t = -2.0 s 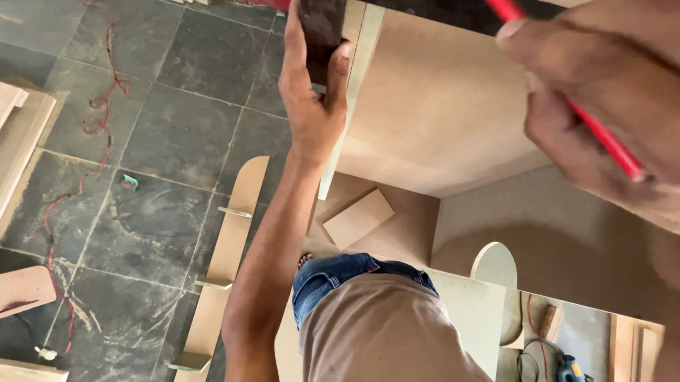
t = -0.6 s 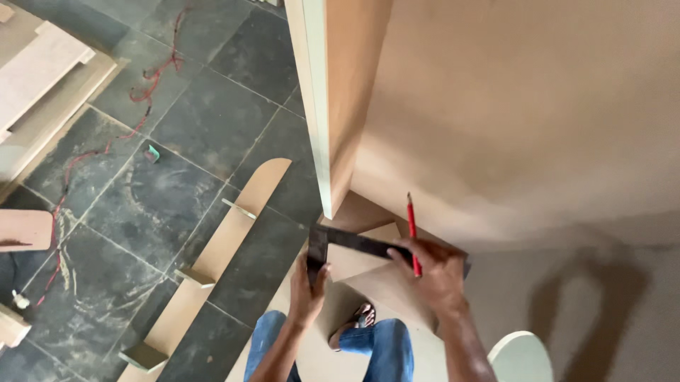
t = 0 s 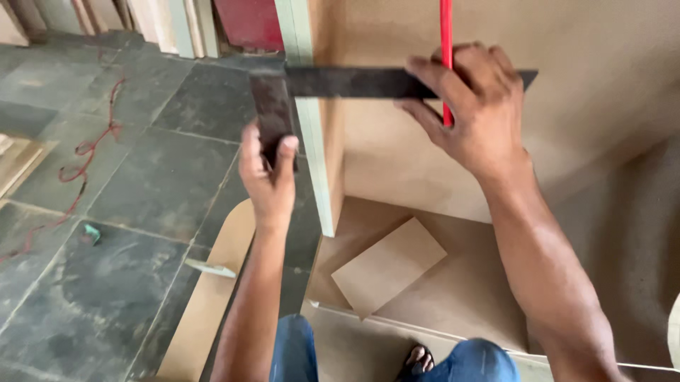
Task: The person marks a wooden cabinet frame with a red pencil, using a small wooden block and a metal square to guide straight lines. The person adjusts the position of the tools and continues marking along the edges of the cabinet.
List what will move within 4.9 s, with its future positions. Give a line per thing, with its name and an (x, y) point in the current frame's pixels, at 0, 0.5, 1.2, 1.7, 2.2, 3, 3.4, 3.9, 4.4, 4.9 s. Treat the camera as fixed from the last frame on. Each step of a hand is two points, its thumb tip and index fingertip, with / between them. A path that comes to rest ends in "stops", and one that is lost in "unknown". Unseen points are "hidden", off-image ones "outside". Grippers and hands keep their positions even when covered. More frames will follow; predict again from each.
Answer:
black metal try square: (356, 82) (354, 41) (361, 60) (401, 24) (397, 44) (399, 62) (401, 67) (402, 66) (404, 64) (396, 66)
red pencil: (446, 51) outside (459, 10) outside (491, 56) (441, 64) (434, 66) (435, 56) (427, 42) (520, 30)
left hand: (290, 138)/(275, 121) (285, 100)/(271, 78) (288, 109)/(280, 90) (315, 76)/(308, 59) (319, 71)/(311, 61) (317, 83)/(311, 70) (317, 88)/(310, 73) (318, 88)/(310, 67) (319, 88)/(307, 62) (314, 90)/(304, 68)
right hand: (403, 106)/(415, 68) (400, 76)/(413, 27) (414, 79)/(424, 26) (450, 42)/outside (482, 69)/(499, 39) (445, 87)/(437, 47) (436, 87)/(425, 44) (434, 76)/(424, 40) (430, 63)/(414, 22) (498, 47)/(500, 14)

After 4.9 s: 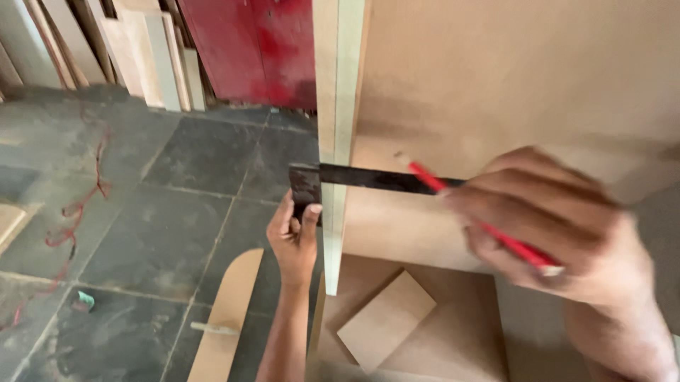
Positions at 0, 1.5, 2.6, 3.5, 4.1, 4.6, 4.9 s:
black metal try square: (382, 179) (392, 160) (358, 154) (365, 163) (372, 164) (376, 163) (371, 160)
red pencil: (476, 212) (497, 254) (352, 183) (391, 142) (384, 144) (432, 129) (435, 192)
left hand: (316, 203)/(306, 183) (311, 186)/(292, 165) (304, 184)/(294, 160) (311, 187)/(297, 165) (313, 189)/(296, 165) (309, 190)/(293, 166) (307, 188)/(292, 166)
right hand: (463, 217)/(461, 204) (481, 250)/(481, 236) (363, 183)/(332, 174) (384, 172)/(373, 151) (396, 178)/(363, 150) (409, 175)/(402, 141) (422, 178)/(423, 167)

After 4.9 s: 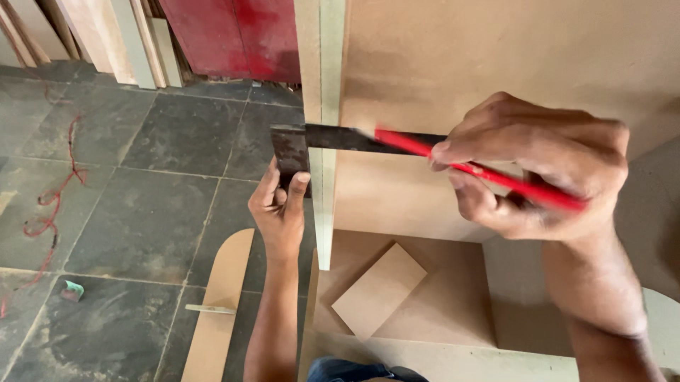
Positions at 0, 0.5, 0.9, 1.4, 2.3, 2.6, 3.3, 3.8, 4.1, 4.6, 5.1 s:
black metal try square: (372, 140) (373, 133) (373, 132) (385, 144) (386, 141) (369, 135) (365, 132) (386, 134) (370, 147) (364, 198) (351, 206)
red pencil: (467, 167) (390, 163) (377, 162) (481, 190) (414, 178) (366, 168) (360, 162) (469, 134) (434, 125) (425, 177) (405, 184)
left hand: (305, 171)/(288, 147) (306, 169)/(287, 142) (306, 168)/(287, 142) (307, 173)/(286, 148) (307, 176)/(287, 146) (307, 176)/(289, 146) (302, 172)/(284, 142) (306, 171)/(287, 143) (306, 176)/(289, 150) (311, 220)/(303, 202) (305, 229)/(291, 213)
right hand: (453, 152)/(454, 139) (379, 157)/(368, 147) (365, 152)/(353, 147) (464, 195)/(464, 177) (391, 172)/(386, 158) (369, 168)/(353, 157) (362, 158)/(334, 151) (468, 144)/(434, 127) (417, 148)/(412, 138) (404, 196)/(401, 181) (380, 208)/(377, 184)

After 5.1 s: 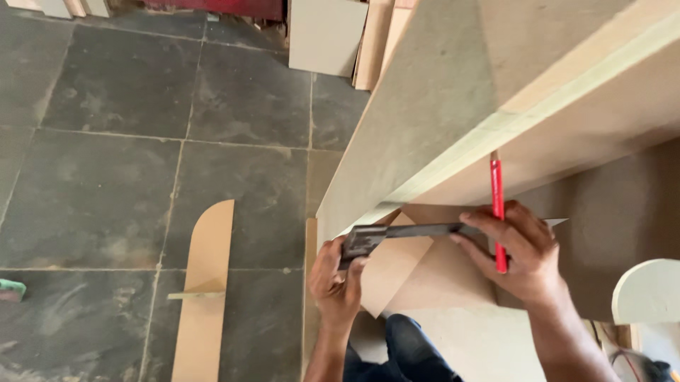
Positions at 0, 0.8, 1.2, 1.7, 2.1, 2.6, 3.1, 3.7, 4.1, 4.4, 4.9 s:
black metal try square: (425, 230) (424, 301) (401, 289) (370, 221) (372, 226) (365, 225) (377, 227) (376, 221) (379, 225) (384, 225) (388, 227)
red pencil: (497, 210) (475, 284) (452, 278) (416, 218) (410, 215) (396, 219) (414, 248) (414, 272) (404, 269) (465, 290) (470, 301)
left hand: (363, 254)/(344, 237) (374, 335)/(363, 320) (343, 314)/(334, 299) (322, 241)/(315, 230) (325, 239)/(317, 223) (324, 236)/(316, 226) (328, 238)/(322, 220) (332, 241)/(325, 222) (336, 243)/(327, 222) (335, 244)/(327, 225) (336, 246)/(331, 237)
right hand: (457, 231)/(469, 211) (449, 316)/(460, 299) (417, 305)/(430, 287) (388, 235)/(397, 227) (386, 235)/(391, 229) (390, 241)/(383, 230) (412, 263)/(411, 251) (409, 273)/(402, 266) (397, 271)/(391, 265) (455, 280)/(450, 272) (460, 296)/(462, 289)

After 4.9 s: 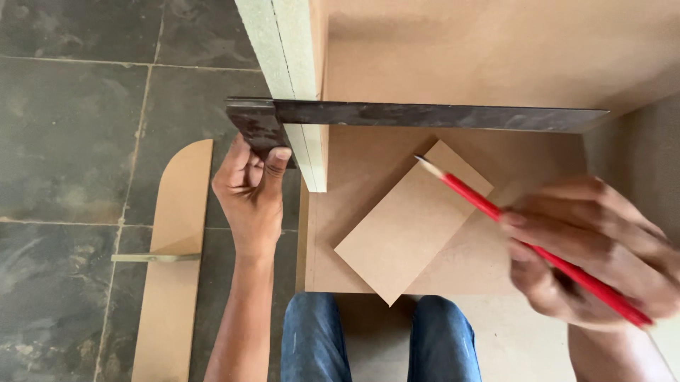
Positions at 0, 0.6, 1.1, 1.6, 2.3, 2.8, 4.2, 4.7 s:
black metal try square: (377, 114) (370, 112) (368, 114) (384, 115) (378, 104) (382, 107) (380, 104) (394, 106)
red pencil: (531, 241) (384, 170) (361, 160) (482, 159) (463, 105) (463, 109) (490, 168) (482, 163)
left hand: (285, 148)/(276, 134) (287, 148)/(270, 114) (295, 147)/(276, 111) (295, 148)/(277, 112) (287, 142)/(272, 121) (293, 140)/(281, 127) (295, 141)/(278, 113) (304, 143)/(283, 119)
right hand: (508, 229)/(513, 216) (365, 168)/(364, 152) (354, 161)/(346, 149) (459, 152)/(450, 129) (461, 106)/(441, 97) (457, 111)/(442, 103) (455, 158)/(450, 141) (467, 167)/(461, 145)

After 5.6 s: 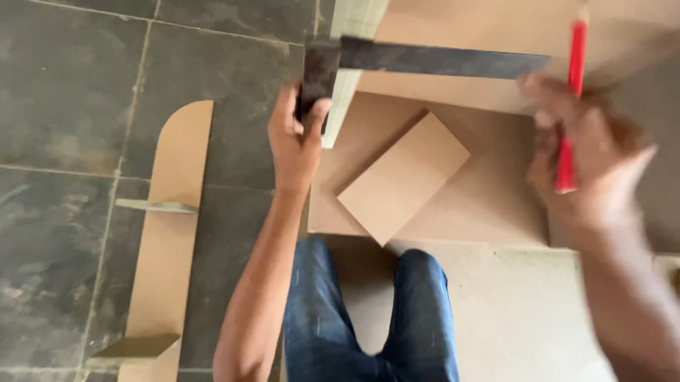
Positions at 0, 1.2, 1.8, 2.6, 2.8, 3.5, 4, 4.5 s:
black metal try square: (409, 58) (149, 256) (111, 177) (205, 1) outside (285, 9) outside (60, 32)
red pencil: (572, 95) (410, 164) (410, 147) (365, 152) (290, 77) (300, 62) (290, 58) outside
small rectangular wooden board: (404, 177) (404, 177) (390, 129) (343, 148) stops
left hand: (323, 106)/(311, 89) (203, 329)/(197, 290) (128, 245)/(146, 229) (226, 108)/(210, 70) (238, 85)/(232, 41) (266, 121)/(264, 69) (264, 127)/(254, 76) outside
right hand: (550, 131)/(543, 113) (401, 173)/(394, 155) (397, 160)/(395, 139) (350, 151)/(351, 132) (236, 83)/(271, 67) (260, 54)/(276, 56) (245, 62)/(262, 56) (114, 46)/outside

